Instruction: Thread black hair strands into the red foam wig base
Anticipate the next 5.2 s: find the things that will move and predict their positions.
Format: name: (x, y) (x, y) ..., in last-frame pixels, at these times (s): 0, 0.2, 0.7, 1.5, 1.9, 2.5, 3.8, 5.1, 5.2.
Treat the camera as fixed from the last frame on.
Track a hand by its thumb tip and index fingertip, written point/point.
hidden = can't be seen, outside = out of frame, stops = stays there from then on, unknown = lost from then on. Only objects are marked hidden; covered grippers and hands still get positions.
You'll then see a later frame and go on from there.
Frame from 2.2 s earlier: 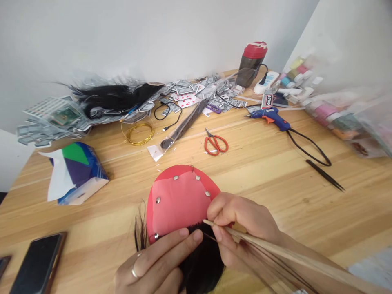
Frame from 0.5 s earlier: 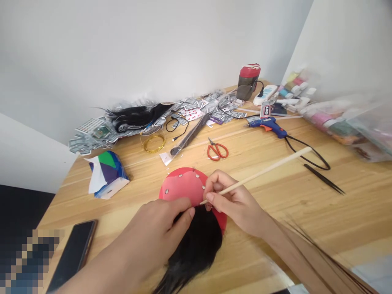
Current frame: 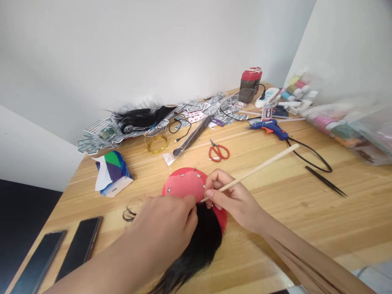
long wooden hook needle: (250, 173) (247, 172) (242, 170) (258, 178) (246, 171) (263, 181) (254, 168) (312, 174) (292, 224)
small bundle of black hair strands: (129, 215) (127, 215) (156, 239) (159, 229) (158, 227) (162, 217) (164, 221) (124, 228) (137, 227)
left hand: (186, 204)/(184, 223) (181, 209)/(179, 229) (178, 225)/(183, 243) (174, 216)/(187, 213) (175, 214)/(190, 214) (163, 199)/(171, 216) (168, 204)/(180, 216) (128, 218)/(132, 230) (133, 221)/(136, 229)
right hand: (201, 191)/(209, 192) (201, 190)/(208, 191) (200, 189)/(208, 190) (206, 194)/(210, 200) (206, 191)/(212, 194) (200, 197)/(202, 208) (201, 192)/(209, 207) (260, 143)/(254, 148) (231, 176)/(226, 182)

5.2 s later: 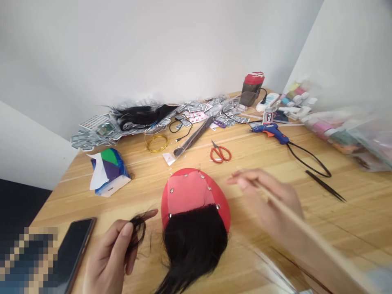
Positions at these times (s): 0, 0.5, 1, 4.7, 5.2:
long wooden hook needle: (306, 229) (219, 248) (225, 265) (263, 212) (269, 195)
small bundle of black hair strands: (137, 229) (148, 227) (141, 228) hidden hidden
left hand: (133, 223)/(135, 232) (144, 219)/(153, 209) (136, 221)/(146, 212) unknown
right hand: (239, 178)/(233, 184) (198, 222)/(203, 230) (201, 238)/(204, 253) (218, 205)/(223, 209) (216, 204)/(223, 204)

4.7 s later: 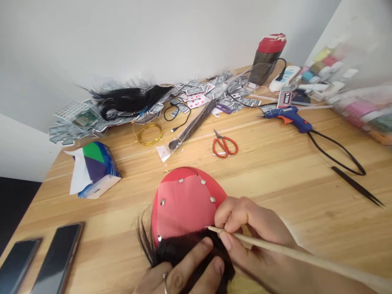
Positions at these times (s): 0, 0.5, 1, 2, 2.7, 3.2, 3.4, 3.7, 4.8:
long wooden hook needle: (300, 256) (307, 226) (309, 202) (292, 195) (285, 193) (310, 212) (308, 216) (308, 208) (325, 220)
small bundle of black hair strands: hidden hidden (154, 279) (88, 274) (143, 270) (169, 250) (171, 252) (172, 253) (149, 241)
right hand: (224, 228)/(233, 242) (221, 227)/(232, 231) (215, 221)/(228, 224) (221, 221)/(225, 214) (219, 216)/(227, 215) (218, 224)/(226, 230) (222, 223)/(230, 231) (222, 219)/(231, 227) (218, 225)/(221, 233)

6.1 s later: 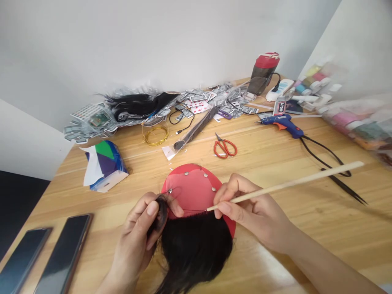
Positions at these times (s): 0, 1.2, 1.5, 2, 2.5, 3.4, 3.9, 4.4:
long wooden hook needle: (285, 185) (289, 180) (287, 181) (293, 184) (362, 168) (251, 256) (202, 266) hidden
small bundle of black hair strands: (159, 215) (169, 219) (170, 219) (162, 219) (154, 219) (146, 247) (149, 215) (152, 220)
left hand: (158, 199)/(160, 218) (166, 206)/(174, 221) (167, 205)/(176, 219) unknown
right hand: (218, 202)/(225, 208) (220, 191)/(234, 210) (221, 189)/(234, 208) (224, 187)/(235, 206) (276, 148)/(287, 164) (219, 218)/(205, 214) (193, 277)/(176, 273) unknown

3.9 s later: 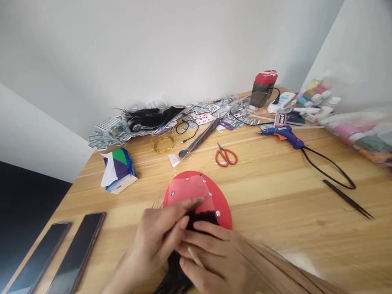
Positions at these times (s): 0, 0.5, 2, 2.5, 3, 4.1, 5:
long wooden hook needle: (197, 260) hidden (249, 235) (269, 216) (277, 190) (258, 184) (259, 185)
small bundle of black hair strands: (154, 208) (157, 216) (160, 214) (161, 212) (168, 221) (131, 223) (158, 225)
left hand: (186, 217)/(201, 203) (195, 246)/(190, 262) (186, 236)/(187, 264) (192, 239)/(192, 254) (187, 211)/(182, 233) (184, 218)/(183, 238) (181, 217)/(198, 221)

